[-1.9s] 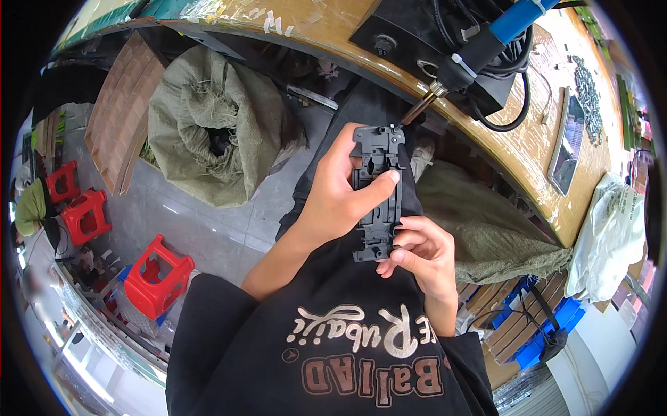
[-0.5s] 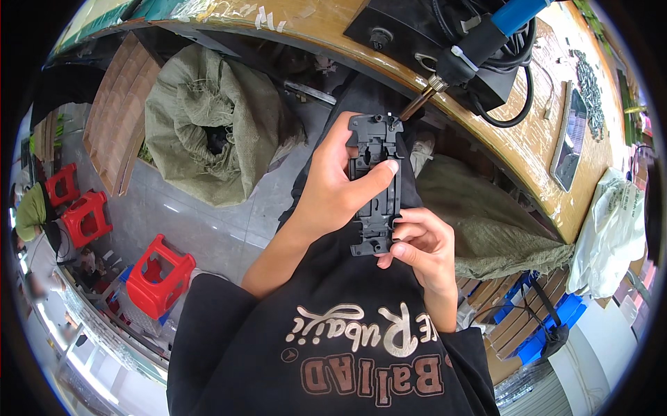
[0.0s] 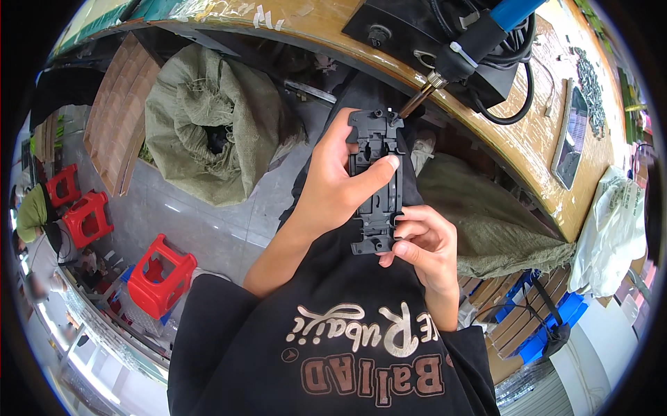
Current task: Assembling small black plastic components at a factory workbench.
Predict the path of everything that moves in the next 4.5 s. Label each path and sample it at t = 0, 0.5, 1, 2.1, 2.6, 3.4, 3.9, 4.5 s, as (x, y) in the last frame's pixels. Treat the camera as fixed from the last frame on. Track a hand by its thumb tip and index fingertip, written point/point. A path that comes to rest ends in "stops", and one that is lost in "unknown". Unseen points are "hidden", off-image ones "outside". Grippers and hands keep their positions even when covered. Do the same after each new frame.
black plastic toy car chassis: (376, 182) (371, 186) (374, 187) (376, 190) (413, 214) (522, 317) hidden hidden
left hand: (396, 163)/(383, 128) (389, 170)/(379, 135) (394, 169)/(383, 137) (392, 179)/(383, 146) (428, 209)/(432, 166) (423, 207)/(431, 181) (415, 215)/(421, 204) (232, 146)/(235, 139)
right hand: (395, 246)/(395, 214) (391, 247)/(391, 216) (391, 248)/(392, 217) (396, 240)/(395, 213) (416, 248)/(417, 229) (517, 300)/(523, 304) (484, 246)/(489, 244) (580, 214)/(589, 210)

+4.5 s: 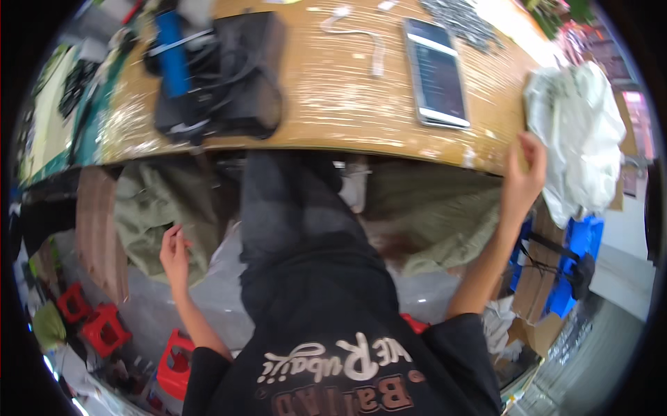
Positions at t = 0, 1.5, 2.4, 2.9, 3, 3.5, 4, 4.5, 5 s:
black plastic toy car chassis: hidden hidden (166, 257) (327, 263) (330, 263) (330, 263) (334, 259) (313, 271) (277, 288)
small silver metal pin: hidden hidden hidden (363, 254) (354, 256) (351, 248) (348, 246) (342, 260) (288, 220)
left hand: (179, 233)/(181, 226) (186, 213)/(185, 216) (161, 249)/(154, 240) (336, 273)/(332, 248) (340, 273)/(339, 250) (341, 266)/(338, 250) (339, 265)/(335, 249) (317, 264)/(326, 248) (288, 276)/(312, 250)
right hand: (518, 145)/(526, 134) (522, 105)/(519, 93) (537, 159)/(538, 157) (367, 261)/(373, 247) (357, 260)/(363, 251) (353, 252)/(360, 244) (349, 248)/(357, 240) (345, 262)/(347, 253) (313, 267)/(310, 261)

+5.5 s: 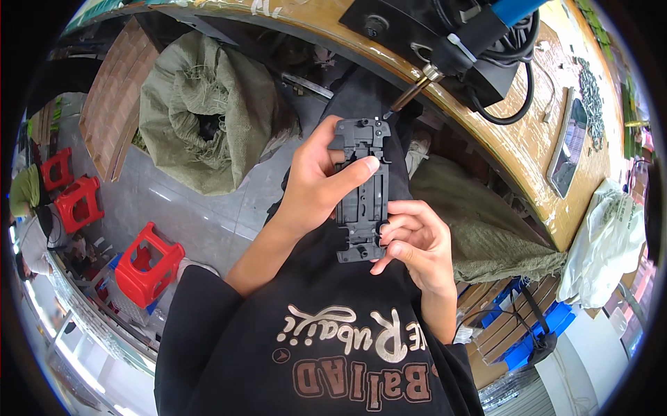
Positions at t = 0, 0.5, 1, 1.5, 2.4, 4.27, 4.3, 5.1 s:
black plastic toy car chassis: (362, 190) (366, 189) (365, 186) (365, 185) (365, 178) (517, 302) (519, 312) hidden
small silver metal pin: (377, 120) (385, 116) (383, 114) (383, 113) (384, 106) hidden hidden hidden
left hand: (373, 162)/(362, 134) (377, 161)/(370, 132) (376, 159)/(371, 130) (377, 158)/(372, 129) (378, 149)/(373, 120) (407, 204)/(414, 182) (404, 200)/(409, 180) (248, 132)/(250, 126)
right hand: (389, 248)/(386, 206) (391, 248)/(393, 205) (390, 244)/(390, 203) (392, 244)/(391, 201) (391, 238)/(393, 195) (502, 286)/(510, 293) (510, 296)/(518, 303) (540, 282)/(547, 290)

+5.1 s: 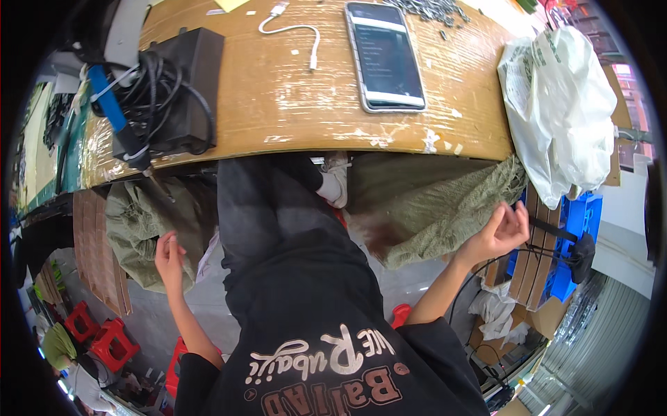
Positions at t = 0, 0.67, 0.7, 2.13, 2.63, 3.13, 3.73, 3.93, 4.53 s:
bunch of black plastic chassis: hidden hidden hidden hidden hidden (167, 249) (101, 255) (76, 259) (125, 93)
left hand: (174, 238)/(176, 233) (171, 246)/(168, 245) (171, 245)/(169, 243) (191, 236)/(187, 238) (199, 240)/(191, 233) (175, 260)/(167, 264) (103, 254)/(96, 260) (72, 259)/(69, 257) (90, 103)/(76, 104)
right hand: (503, 210)/(518, 211) (488, 51)/(487, 48) (486, 51)/(486, 48) (487, 76)/(484, 71) (485, 76)/(484, 71) unknown

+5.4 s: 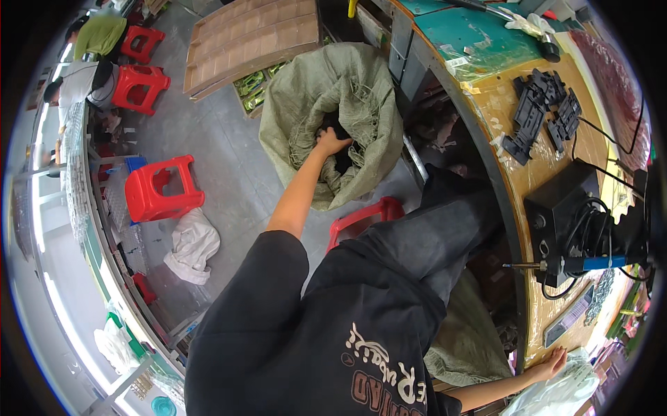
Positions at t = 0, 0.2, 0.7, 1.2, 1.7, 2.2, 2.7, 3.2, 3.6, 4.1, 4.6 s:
left hand: (349, 140)/(333, 128) (359, 148)/(337, 135) (355, 146)/(329, 130) (354, 143)/(349, 129) (364, 151)/(359, 138) (365, 138)/(362, 125) (371, 138)/(365, 127) (377, 124)/(365, 117) (373, 121)/(360, 116) (375, 111)/(361, 111) (362, 124)/(347, 126)

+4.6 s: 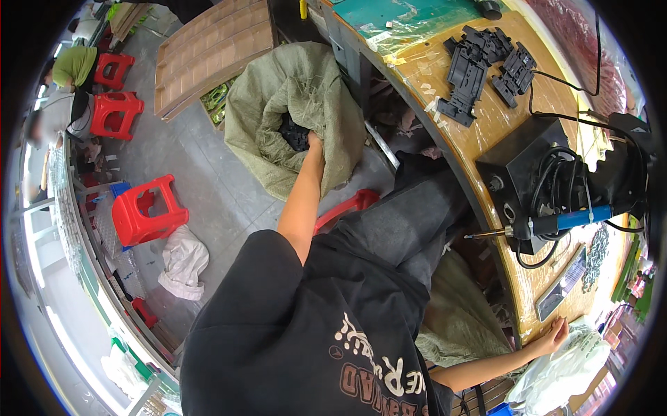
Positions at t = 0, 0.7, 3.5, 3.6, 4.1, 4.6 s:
bunch of black plastic chassis: (299, 136) (271, 123) (511, 37) (511, 37) hidden hidden
black plastic toy car chassis: hidden hidden (421, 81) (401, 94) (361, 256) (421, 302)
left hand: (322, 120)/(309, 125) (293, 127)/(267, 135) (385, 101)/(410, 82) (380, 99)/(375, 75) (387, 248)/(391, 242) (445, 306)/(443, 298)
right hand: (562, 323)/(563, 320) (563, 320)/(563, 317) outside outside unknown

